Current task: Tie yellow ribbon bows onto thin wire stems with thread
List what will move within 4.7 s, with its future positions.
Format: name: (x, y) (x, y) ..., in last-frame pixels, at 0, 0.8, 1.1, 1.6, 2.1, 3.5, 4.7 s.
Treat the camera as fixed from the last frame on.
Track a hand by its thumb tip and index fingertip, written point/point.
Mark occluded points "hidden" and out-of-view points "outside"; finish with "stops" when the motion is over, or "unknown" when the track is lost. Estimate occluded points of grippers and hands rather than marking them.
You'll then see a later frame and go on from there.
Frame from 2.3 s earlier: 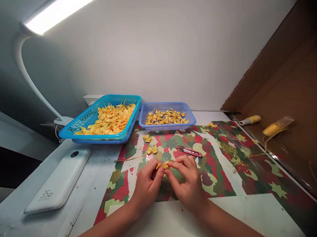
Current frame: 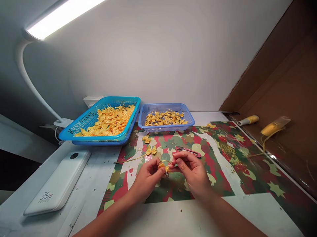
yellow ribbon bow with thread loop: (164, 168) (166, 177) (166, 178) (167, 176) (165, 167) (164, 164) (163, 163)
left hand: (168, 166)/(160, 173) (169, 179)/(166, 187) (165, 180)/(165, 184) (171, 175)/(170, 174) (165, 167)/(162, 167) (163, 164)/(159, 166) (161, 162)/(158, 167)
right hand: (177, 158)/(173, 158) (171, 161)/(166, 161) (171, 165)/(165, 164) (175, 164)/(166, 157) (175, 167)/(174, 172) (173, 167)/(172, 172) (172, 166)/(172, 171)

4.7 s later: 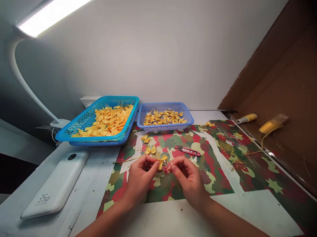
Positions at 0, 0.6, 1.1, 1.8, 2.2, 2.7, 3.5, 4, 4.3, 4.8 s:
right hand: (172, 165)/(172, 170) (165, 170)/(165, 175) stops

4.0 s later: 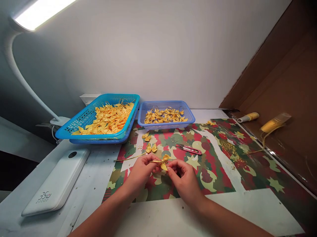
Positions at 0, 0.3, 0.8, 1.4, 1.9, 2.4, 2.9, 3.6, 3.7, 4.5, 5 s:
right hand: (166, 167)/(167, 172) (166, 166)/(166, 171) (166, 167)/(166, 171) (166, 166)/(166, 170) (165, 164)/(165, 169) (164, 164)/(166, 169) (165, 164)/(166, 168) (165, 163)/(166, 166) (166, 162)/(166, 165) (168, 161)/(168, 168) (175, 161)/(173, 163)

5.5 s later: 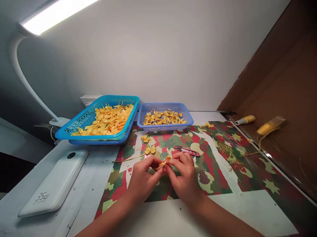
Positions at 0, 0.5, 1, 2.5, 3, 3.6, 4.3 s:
yellow ribbon bow with thread loop: (165, 162) (164, 166) (164, 169) (166, 170) (163, 169) (168, 172) (164, 171)
left hand: (163, 166)/(164, 168) (167, 165)/(163, 167) (165, 164)/(164, 168) (166, 169)/(162, 170) (163, 168)/(159, 169) (169, 165)/(168, 167) (167, 159)/(164, 163)
right hand: (169, 163)/(165, 165) (169, 163)/(165, 167) (170, 159)/(168, 164) (177, 158)/(175, 162) (174, 157)/(173, 162) (170, 155)/(169, 160) (184, 152)/(185, 150)

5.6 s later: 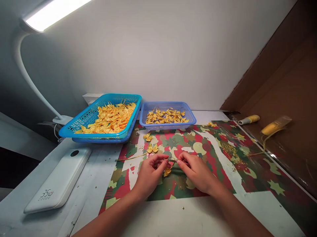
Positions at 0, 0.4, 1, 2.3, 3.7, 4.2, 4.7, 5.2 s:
yellow ribbon bow with thread loop: (167, 171) (167, 172) (167, 172) (166, 173) (164, 172) (161, 172) (163, 167) (164, 167)
pink thread snips: (180, 161) (180, 162) (179, 162) (187, 155) (190, 153) stops
left hand: (170, 160)/(169, 157) (170, 160)/(168, 155) (170, 161)/(167, 154) (166, 159)/(163, 154) (168, 167)/(165, 161) (169, 171)/(168, 168) (168, 163)/(159, 153) (168, 162)/(163, 154)
right hand: (178, 160)/(183, 168) (177, 159)/(183, 169) (176, 160)/(183, 168) (179, 154)/(175, 155) (171, 166)/(167, 169) (172, 167)/(170, 169) (172, 164)/(170, 166) (171, 164)/(171, 167)

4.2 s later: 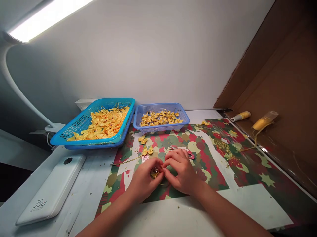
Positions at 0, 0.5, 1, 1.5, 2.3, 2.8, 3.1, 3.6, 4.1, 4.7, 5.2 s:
yellow ribbon bow with thread loop: (156, 173) (158, 169) (159, 168) (156, 169) (155, 173) (161, 171) (161, 171) (161, 171) (164, 172) (160, 170) (159, 168)
left hand: (164, 172)/(163, 169) (162, 165)/(153, 155) (162, 164)/(157, 156) (158, 167)/(158, 158) (163, 171)/(159, 175) (161, 167)/(162, 171) (160, 168)/(161, 172) (160, 167)/(161, 171) (160, 167)/(161, 159) (162, 164)/(155, 154) (162, 166)/(157, 156)

